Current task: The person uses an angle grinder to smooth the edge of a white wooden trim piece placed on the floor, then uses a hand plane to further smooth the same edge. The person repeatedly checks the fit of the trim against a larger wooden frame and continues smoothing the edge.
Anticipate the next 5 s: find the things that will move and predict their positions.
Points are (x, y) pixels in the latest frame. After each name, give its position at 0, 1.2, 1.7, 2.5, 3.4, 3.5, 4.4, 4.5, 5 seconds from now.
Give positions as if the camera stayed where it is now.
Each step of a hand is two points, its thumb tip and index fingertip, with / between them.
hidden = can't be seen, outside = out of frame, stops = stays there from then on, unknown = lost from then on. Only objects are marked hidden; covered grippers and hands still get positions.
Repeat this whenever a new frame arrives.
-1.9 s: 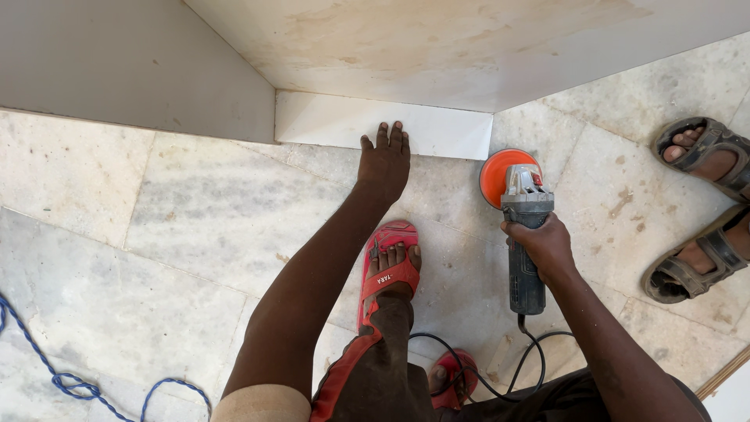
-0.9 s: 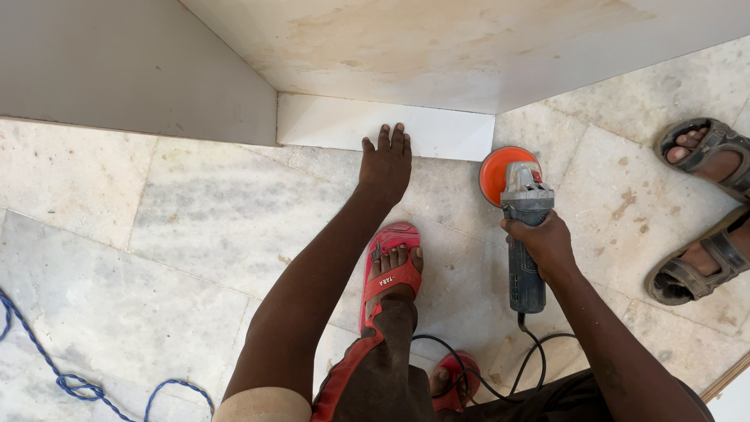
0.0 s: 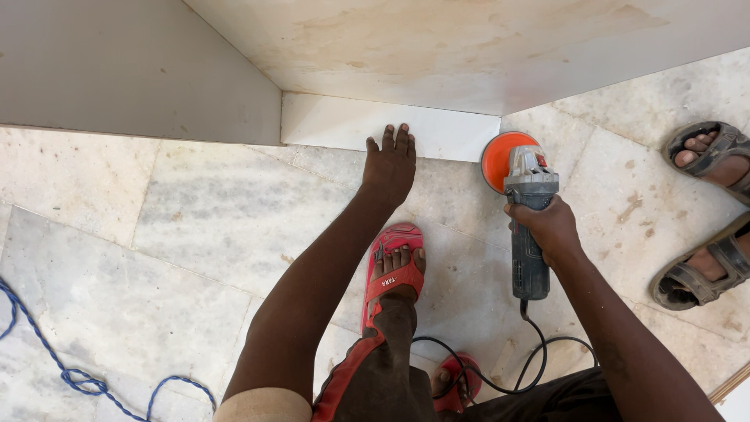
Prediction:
angle grinder with orange disc: (529, 202) (525, 219) (530, 205) (532, 197) (530, 191) (531, 188) (546, 242) (554, 245) (561, 245)
left hand: (403, 168)/(409, 135) (401, 168)/(406, 133) (400, 169)/(407, 134) (401, 169)/(409, 134) (401, 171)/(409, 136) (402, 171)/(409, 136) (421, 178)/(439, 146) (439, 184)/(459, 154) (453, 192)/(473, 164)
right hand: (507, 211)/(523, 204) (505, 230)/(522, 221) (508, 214)/(525, 206) (509, 207)/(524, 199) (508, 201)/(522, 194) (508, 197)/(523, 191) (526, 250)/(538, 241) (533, 252)/(545, 244) (539, 254)/(553, 245)

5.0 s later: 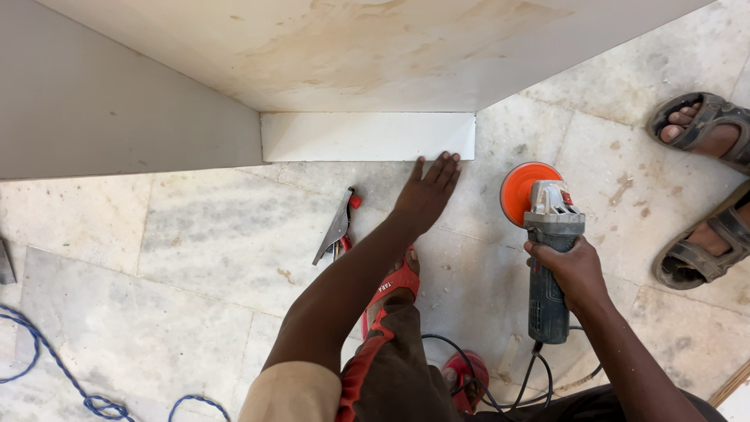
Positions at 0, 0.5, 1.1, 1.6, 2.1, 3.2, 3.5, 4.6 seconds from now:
angle grinder with orange disc: (551, 238) (528, 235) (525, 233) (519, 234) (514, 232) (518, 223) (516, 224) (503, 219)
left hand: (440, 194)/(456, 165) (384, 197)/(395, 163) (362, 202)/(312, 165) (355, 193)/(303, 160) (391, 222)/(376, 189) (430, 259)/(428, 233) (439, 263)/(439, 238) (494, 281)/(483, 249)
right hand: (528, 248)/(544, 239) (506, 247)/(524, 239) (503, 247)/(519, 238) (497, 247)/(514, 236) (492, 245)/(510, 235) (496, 234)/(517, 230) (495, 237)/(516, 231) (483, 231)/(505, 224)

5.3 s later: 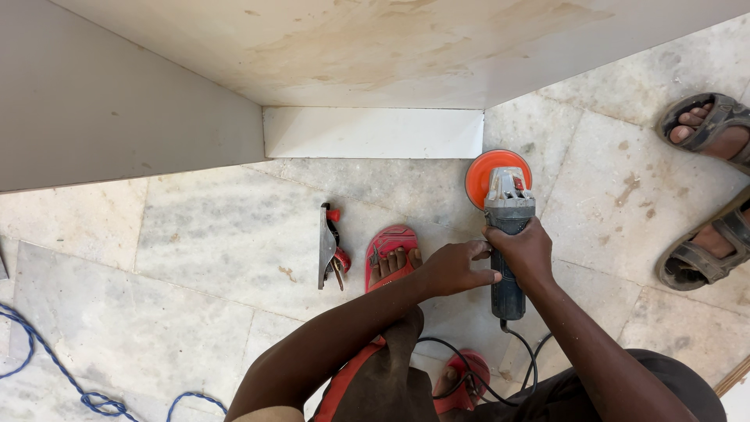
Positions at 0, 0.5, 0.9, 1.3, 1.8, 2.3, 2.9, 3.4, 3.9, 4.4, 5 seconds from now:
angle grinder with orange disc: (509, 219) (522, 224) (489, 218) (467, 219) (510, 236) (565, 193) (563, 155) (549, 156) (549, 155) (581, 165) (581, 165)
small red and black hand plane: (329, 245) (329, 245) (329, 245) (329, 245) (329, 245) (329, 245) (329, 245) (331, 243) (333, 241) (420, 182) (480, 156)
left hand: (497, 280)/(487, 248) (502, 296)/(491, 260) (489, 293)/(483, 253) (470, 296)/(465, 265) (491, 313)/(481, 287) (543, 274)/(516, 244) (461, 230)/(458, 197) (351, 223)/(341, 194) (323, 209)/(320, 185) (414, 188)/(404, 176) (416, 167)/(393, 158)
right hand: (487, 231)/(506, 224) (502, 231)/(512, 223) (469, 226)/(476, 218) (447, 233)/(452, 223) (502, 240)/(492, 229) (542, 195)/(539, 195) (535, 177)/(551, 169) (522, 173)/(543, 167) (520, 188)/(575, 165) (499, 203)/(523, 179) (466, 185)/(493, 139)

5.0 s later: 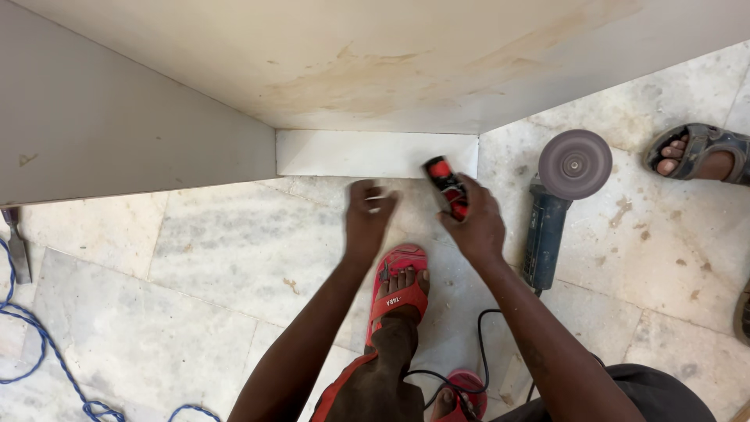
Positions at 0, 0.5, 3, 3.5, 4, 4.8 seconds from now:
small red and black hand plane: (448, 190) (483, 181) (339, 179) (324, 169) (386, 196) (294, 163)
left hand: (394, 196)/(375, 186) (351, 205)/(317, 185) unknown
right hand: (440, 217)/(466, 177) (473, 197)/(506, 170) (362, 194)/(345, 163) (352, 187)/(333, 157) (407, 211)/(390, 181) (320, 181)/(299, 149)

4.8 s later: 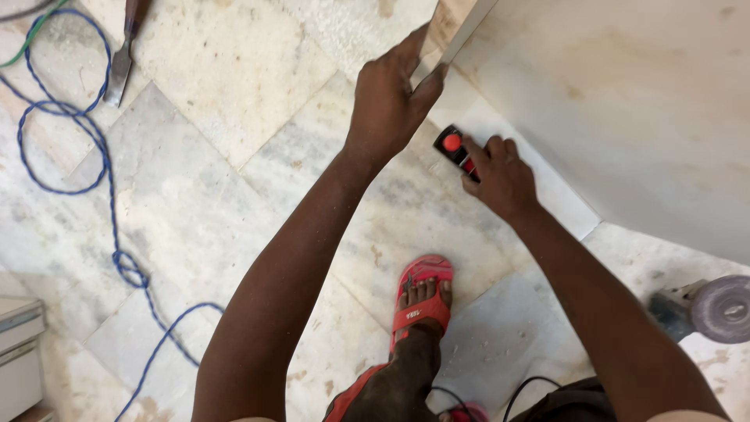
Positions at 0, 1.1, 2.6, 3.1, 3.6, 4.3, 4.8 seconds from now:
small red and black hand plane: (462, 156) (442, 140) (488, 194) (480, 180) (468, 171) (443, 152) (453, 146)
left hand: (441, 73)/(433, 22) (431, 69)/outside (454, 75)/outside (455, 77)/(452, 4) (459, 81)/(454, 6) (459, 83)/(458, 15) (460, 87)/(456, 10)
right hand: (467, 181)/(469, 140) (444, 154)/(445, 116) (487, 205)/(477, 164) (474, 196)/(471, 153) (466, 189)/(468, 145) (438, 166)/(442, 130) (453, 167)/(455, 126)

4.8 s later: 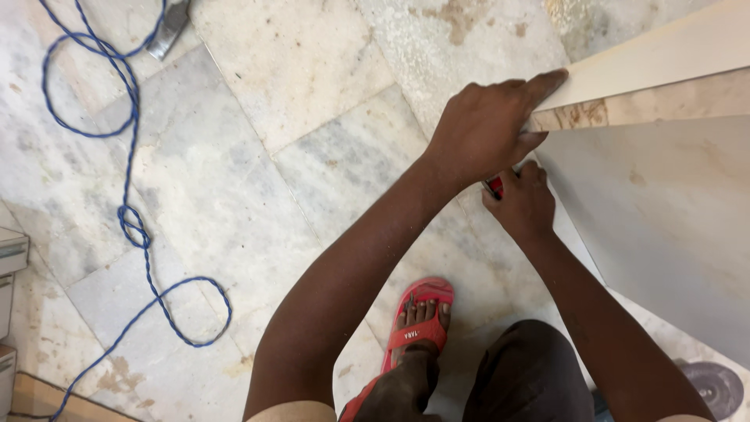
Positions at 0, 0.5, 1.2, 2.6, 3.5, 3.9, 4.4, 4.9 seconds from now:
small red and black hand plane: (495, 185) (515, 226) (487, 191) (443, 261) (501, 195) stops
right hand: (489, 205)/(502, 167) (509, 248)/(520, 206) (483, 205)/(491, 168) (441, 252)/(433, 226) (499, 213)/(506, 172) (488, 209)/(500, 173) (489, 206)/(502, 176) (485, 203)/(508, 175)

